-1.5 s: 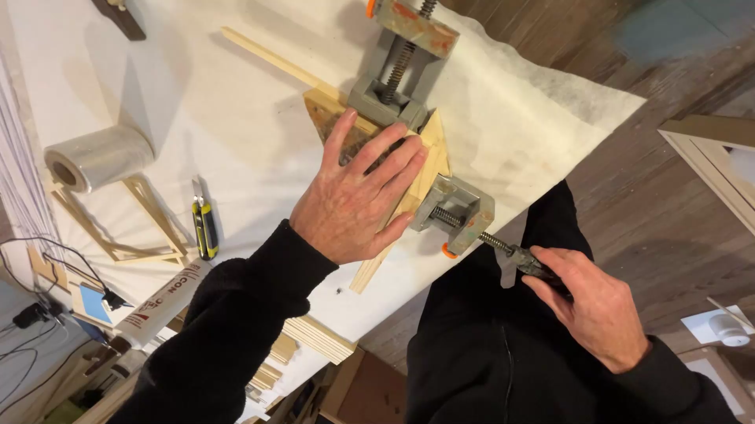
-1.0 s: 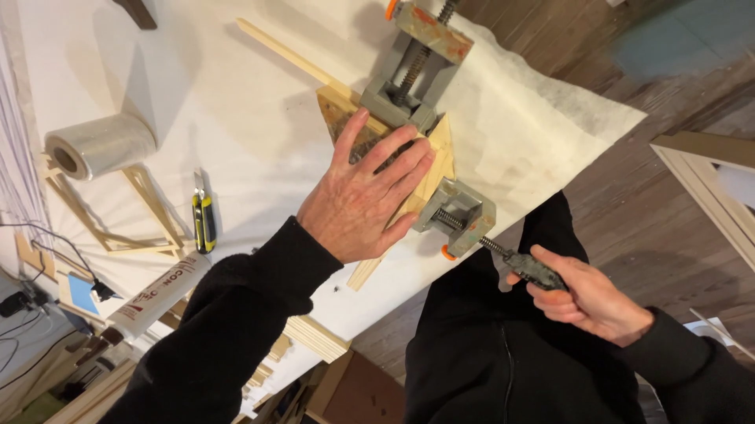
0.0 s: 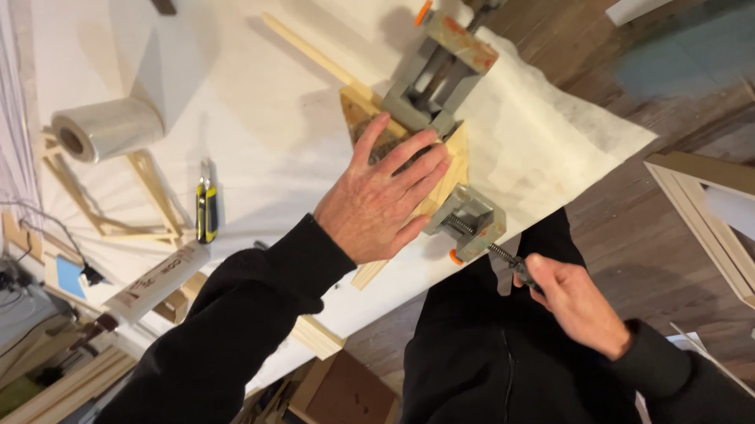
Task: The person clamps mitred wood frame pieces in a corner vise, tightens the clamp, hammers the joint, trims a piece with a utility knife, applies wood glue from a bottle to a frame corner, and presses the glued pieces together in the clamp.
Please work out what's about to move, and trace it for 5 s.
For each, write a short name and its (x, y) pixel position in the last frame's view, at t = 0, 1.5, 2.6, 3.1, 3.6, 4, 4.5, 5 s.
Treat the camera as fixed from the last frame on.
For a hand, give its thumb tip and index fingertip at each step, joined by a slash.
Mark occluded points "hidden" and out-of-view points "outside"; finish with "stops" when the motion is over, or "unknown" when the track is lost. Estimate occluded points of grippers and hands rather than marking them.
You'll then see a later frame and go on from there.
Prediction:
grey metal corner clamp: (436, 127) (444, 133) (507, 128) (521, 103) (452, 174) stops
stained triangular plate: (363, 120) (422, 164) stops
L-shaped mitred wood frame piece: (340, 74) (364, 104) stops
small stack of metal V-nails: (336, 286) (336, 286) (336, 286) (336, 286) (354, 315) (371, 342) outside outside
left hand: (431, 223)/(441, 158) (464, 270)/(461, 246) (557, 279)/(562, 287) (526, 256)/(536, 261) (358, 283)/(350, 275) (382, 334)/(380, 323) outside/(375, 413) outside
right hand: (530, 257)/(522, 281) (519, 293)/(534, 271) (658, 63)/outside outside (611, 118)/(614, 111) (383, 401)/(354, 384) outside outside

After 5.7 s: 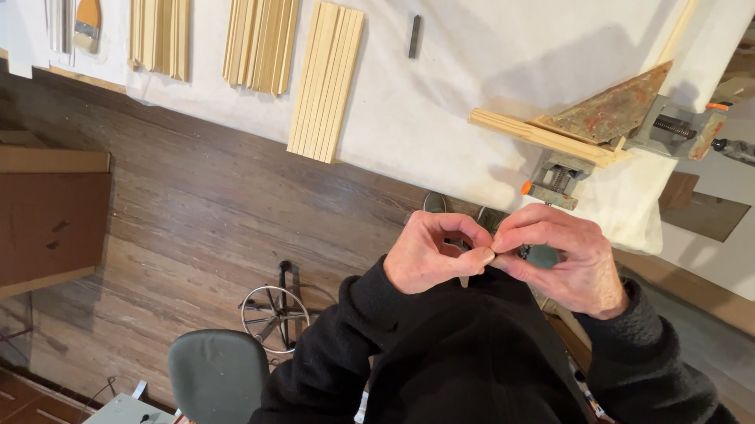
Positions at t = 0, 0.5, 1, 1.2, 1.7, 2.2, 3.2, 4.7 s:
small stack of metal V-nails: (492, 251) (504, 257) (503, 249) (496, 238) (493, 218) (467, 190) (433, 152) (433, 152)
single metal V-nail: hidden hidden hidden hidden (504, 206) (515, 198) (520, 225) (389, 267)
left hand: (486, 254)/(488, 251) (496, 263)/(498, 258) (497, 251)/(498, 249) (489, 236)/(493, 236) (486, 217)/(488, 216) (427, 149)/(422, 149) (514, 236)/(518, 219) (288, 198)/(290, 196)
right hand: (496, 264)/(501, 243) (512, 262)/(515, 248) (515, 246)/(515, 236) (511, 236)/(509, 226) (515, 208)/(509, 201) (528, 200)/(518, 201) (529, 226)/(540, 223) (394, 269)/(393, 265)

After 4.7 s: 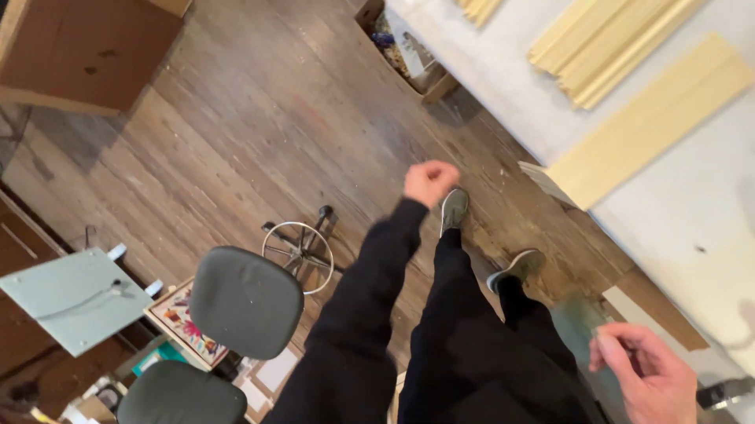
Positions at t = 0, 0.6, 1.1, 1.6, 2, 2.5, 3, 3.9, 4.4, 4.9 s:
single metal V-nail: (596, 333) outside hidden hidden hidden hidden hidden hidden hidden hidden
left hand: (453, 174)/(454, 172) outside outside outside outside outside outside outside outside outside
right hand: (605, 340)/(601, 332) outside outside outside outside outside outside outside outside outside

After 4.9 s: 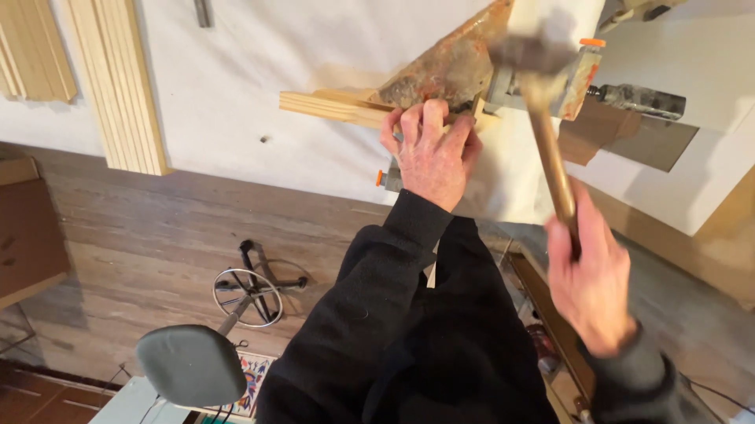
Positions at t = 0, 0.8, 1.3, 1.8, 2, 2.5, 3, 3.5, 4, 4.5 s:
wooden-handled hammer: (547, 141) (524, 194) (532, 197) (629, 275) (603, 273) (539, 203) (516, 196) (572, 201) (516, 189) (558, 185)
left hand: (469, 138)/(467, 127) (467, 141)/(461, 137) (464, 142)/(462, 138) (447, 157)/(430, 84) (456, 135)/(448, 70) (459, 142)/(454, 67) (454, 144)/(451, 65) (458, 143)/(454, 67) (454, 144)/(453, 64) (454, 147)/(453, 67)
right hand: (554, 220)/(577, 181) (541, 268)/(553, 227) (549, 272)/(565, 232) (586, 356)/(610, 321) (573, 349)/(572, 340) (540, 286)/(546, 282) (523, 274)/(537, 276) (540, 280)/(548, 275) (529, 258)/(542, 258) (540, 259)/(554, 263)

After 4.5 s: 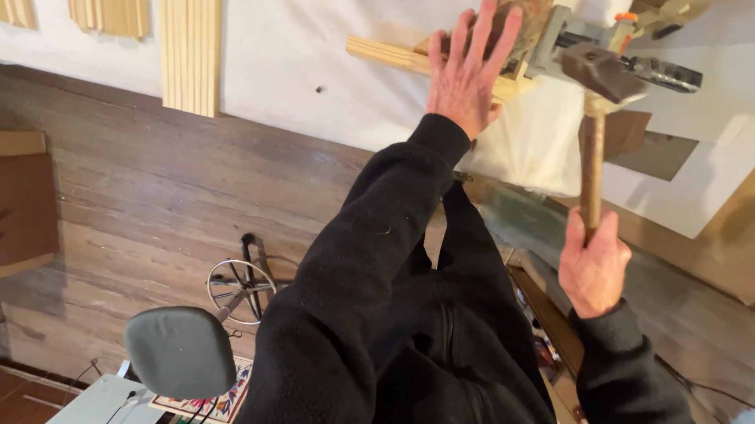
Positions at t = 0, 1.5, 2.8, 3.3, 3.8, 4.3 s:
grey metal corner clamp: (543, 57) (520, 81) (524, 84) (526, 82) (528, 52) (528, 52)
stained triangular plate: (512, 31) (512, 31) (512, 31) (512, 31) (518, 19) outside
left hand: (495, 108)/(517, 14) (444, 185)/(435, 197) (451, 198)/(430, 192) (427, 199)/(457, 196) (534, 51)/outside (472, 8)/outside
right hand: (571, 213)/(583, 221) (615, 89)/(635, 92) (668, 72)/(649, 110) (654, 84)/(685, 73) (665, 82)/(708, 48) outside

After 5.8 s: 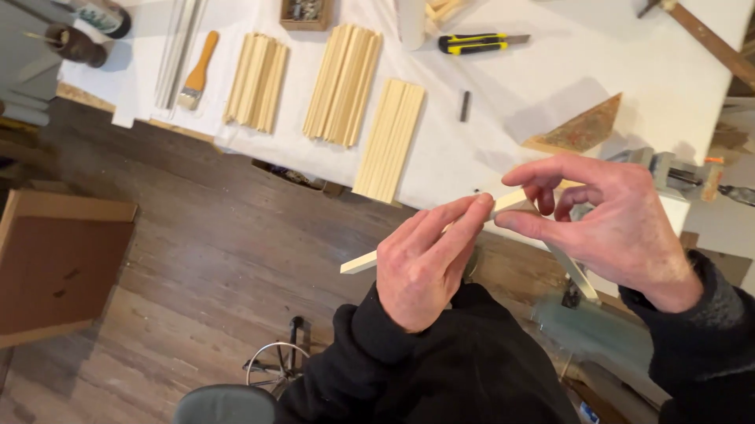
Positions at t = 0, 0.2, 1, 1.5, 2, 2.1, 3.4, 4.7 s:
L-shaped mitred wood frame piece: (513, 200) (496, 204) (492, 210) (436, 188) (424, 180) (422, 177) hidden hidden
yellow and black utility knife: (479, 44) (479, 44) (479, 44) (479, 44) (479, 44) (479, 44) (479, 44) (507, 55)
left hand: (474, 231)/(488, 193) (457, 238)/(466, 202) (483, 232)/(481, 202) (407, 244)/(399, 234) (402, 223)/(396, 214) (403, 217)/(395, 211) (370, 169)/(438, 134) (523, 72)/(535, 36)
right hand: (506, 221)/(507, 183) (503, 213)/(502, 166) (527, 259)/(515, 191) (501, 187)/(469, 213) (438, 159)/(420, 174) (431, 154)/(414, 169) (440, 221)/(440, 210) (685, 259)/(693, 238)

